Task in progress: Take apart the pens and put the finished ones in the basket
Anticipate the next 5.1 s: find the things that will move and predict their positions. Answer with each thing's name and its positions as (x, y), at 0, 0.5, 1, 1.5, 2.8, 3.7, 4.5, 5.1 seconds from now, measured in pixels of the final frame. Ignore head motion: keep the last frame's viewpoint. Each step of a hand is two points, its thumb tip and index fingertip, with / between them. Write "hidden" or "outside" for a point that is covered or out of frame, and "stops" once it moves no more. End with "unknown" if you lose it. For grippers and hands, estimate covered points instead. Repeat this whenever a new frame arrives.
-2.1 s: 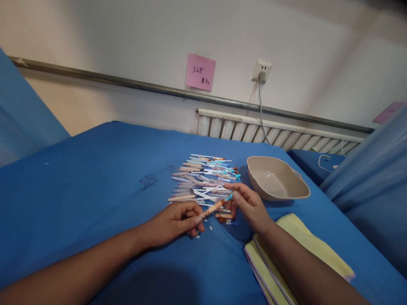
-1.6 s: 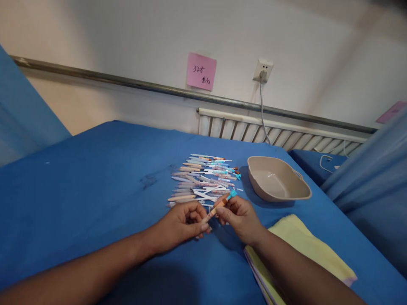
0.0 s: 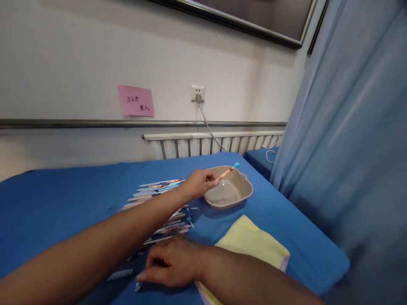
peach pen with teal topper: (224, 174) (230, 185) (227, 189) (228, 188) (213, 205) stops
pale blue lower pen barrel: (120, 274) (120, 274) (120, 274) (120, 274) (120, 274) (123, 290) (110, 247) (110, 253)
left hand: (219, 183)/(217, 184) (222, 192)/(221, 191) (219, 197)/(218, 193) (221, 195)/(220, 191) (104, 263)/(114, 260) (111, 301)/(118, 294) (104, 248)/(110, 243) (109, 251)/(111, 246)
right hand: (135, 288)/(150, 278) (134, 290)/(147, 275) (138, 285)/(148, 276) (141, 281)/(145, 272) (171, 258)/(172, 264) (170, 251)/(172, 256) (171, 254)/(172, 256) (168, 251)/(170, 254)

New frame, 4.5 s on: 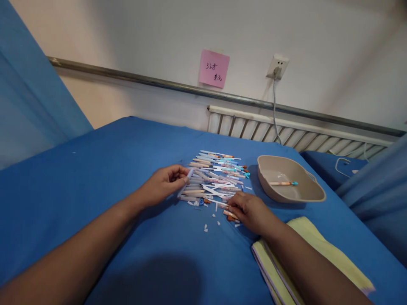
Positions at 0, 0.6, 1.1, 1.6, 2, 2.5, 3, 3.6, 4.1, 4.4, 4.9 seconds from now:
pale blue lower pen barrel: (186, 181) (186, 185) (186, 188) (185, 188) (188, 193) (197, 196) (203, 209) (210, 212) (203, 222) (203, 222) (186, 196)
thin white pen refill: hidden hidden (214, 203) (221, 202) (221, 198) (227, 192) (217, 206) (219, 204) (219, 209) (218, 210) (234, 194)
left hand: (190, 180)/(191, 178) (192, 184)/(191, 181) (191, 193)/(188, 193) (193, 180)/(198, 184) (198, 186)/(200, 188) (204, 201)/(208, 205) (211, 215)/(214, 219) (219, 218)/(214, 219) (218, 216)/(215, 221) (217, 216)/(215, 223) (196, 206)/(192, 206)
right hand: (230, 208)/(229, 210) (227, 204)/(226, 208) (226, 204)/(226, 205) (230, 206)/(226, 206) (232, 197)/(230, 198) (241, 189)/(237, 189) (226, 205)/(223, 208) (222, 204)/(225, 206) (222, 204)/(223, 208) (218, 209)/(220, 210) (247, 182)/(247, 184)

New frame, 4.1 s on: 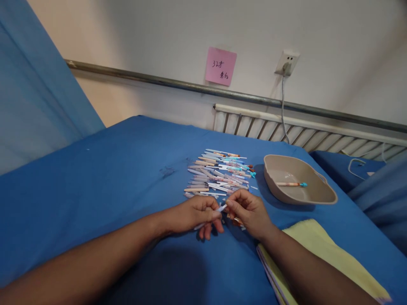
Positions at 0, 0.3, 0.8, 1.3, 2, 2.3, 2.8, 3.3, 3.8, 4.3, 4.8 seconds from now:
pale blue lower pen barrel: (209, 219) (208, 219) (192, 193) (202, 208) (206, 203) (205, 196) (205, 197) (204, 193) (206, 190) (204, 195) (208, 195)
thin white pen refill: (224, 207) (223, 208) (239, 192) (231, 198) (233, 195) (236, 192) (235, 194) (230, 196) (231, 194) (235, 189) (233, 191)
left hand: (224, 214)/(220, 218) (223, 213)/(220, 221) (201, 203)/(197, 203) (206, 212)/(207, 212) (212, 207)/(209, 207) (216, 200)/(208, 205) (217, 200)/(209, 205) (217, 197)/(212, 203) (217, 191)/(214, 199) (211, 187)/(214, 199) (213, 192)/(212, 206)
right hand: (227, 202)/(229, 206) (223, 206)/(226, 207) (253, 181)/(253, 183) (236, 195)/(237, 192) (238, 192)/(240, 191) (242, 189)/(244, 187) (241, 190)/(243, 188) (234, 192)/(233, 194) (235, 192)/(233, 193) (242, 188)/(240, 188) (240, 189)/(238, 190)

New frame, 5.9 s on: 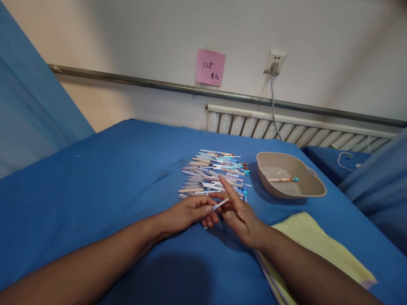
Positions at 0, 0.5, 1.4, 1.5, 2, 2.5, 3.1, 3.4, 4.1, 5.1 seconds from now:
pale blue lower pen barrel: (211, 210) (199, 204) (198, 204) (198, 204) (205, 198) (207, 205) (208, 205) (211, 202) (205, 199) (200, 202)
thin white pen refill: (222, 203) (211, 186) (211, 186) (211, 186) (217, 193) hidden hidden hidden hidden hidden
peach patterned upper pen barrel: (230, 216) (230, 216) (229, 205) (227, 200) (227, 198) (223, 202) (225, 203) (227, 202) (227, 199) (213, 184)
left hand: (217, 209)/(219, 215) (209, 193)/(209, 198) (208, 192)/(210, 196) (209, 193)/(210, 196) (211, 198)/(210, 197) (214, 206)/(215, 205) (215, 205)/(214, 201) (212, 198)/(206, 203) (212, 201)/(207, 198) (210, 194)/(208, 199)
right hand: (224, 214)/(222, 180) (232, 215)/(235, 218) (231, 208)/(231, 207) (230, 204)/(231, 205) (232, 191)/(230, 194) (227, 204)/(222, 204) (223, 208)/(219, 205) (225, 205)/(221, 202) (227, 203)/(222, 200) (229, 206)/(225, 204)

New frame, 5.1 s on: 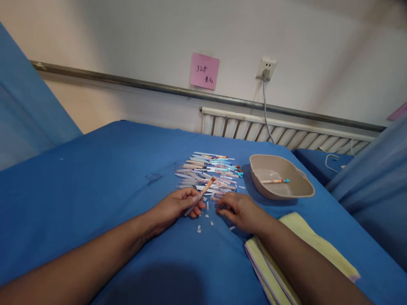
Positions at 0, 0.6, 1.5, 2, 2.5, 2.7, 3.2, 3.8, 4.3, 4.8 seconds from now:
pale blue lower pen barrel: (193, 206) (197, 205) (198, 208) (198, 209) (201, 211) (201, 210) (216, 182) (277, 170) (274, 179) (274, 179)
peach patterned upper pen barrel: (206, 187) (211, 192) (214, 198) (214, 200) (214, 202) (214, 200) (229, 173) (290, 168) (281, 178) (280, 176)
brown pen topper: hidden (227, 190) (225, 191) (225, 193) (224, 196) (225, 191) (243, 164) (302, 167) (290, 178) (289, 175)
left hand: (203, 197)/(202, 203) (205, 203)/(202, 205) (206, 207)/(203, 208) (207, 209)/(206, 211) (209, 212)/(206, 211) (208, 210)/(206, 211) (225, 183)/(223, 182) (281, 173)/(276, 171) (271, 181)/(269, 179) (271, 179)/(269, 176)
right hand: (222, 209)/(218, 207) (227, 189)/(229, 185) (226, 193)/(229, 187) (230, 190)/(228, 189) (227, 192)/(229, 193) (220, 199)/(223, 196) (211, 208)/(215, 212) (210, 211)/(208, 207) (211, 213)/(206, 205) (212, 211)/(202, 198)

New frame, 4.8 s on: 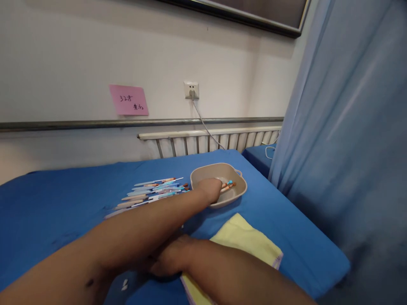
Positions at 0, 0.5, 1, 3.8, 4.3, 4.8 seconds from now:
pale blue lower pen barrel: (216, 195) (213, 196) (203, 203) stops
peach patterned upper pen barrel: (226, 188) (222, 191) (215, 196) stops
brown pen topper: (233, 185) (231, 186) (225, 192) stops
left hand: (217, 195)/(216, 192) (210, 191)/(208, 191) (116, 238)/(117, 244) unknown
right hand: (132, 272)/(123, 259) (140, 265)/(129, 255) (164, 221)/(167, 233) (159, 216)/(168, 218) (160, 216)/(168, 217) (157, 224)/(165, 225)

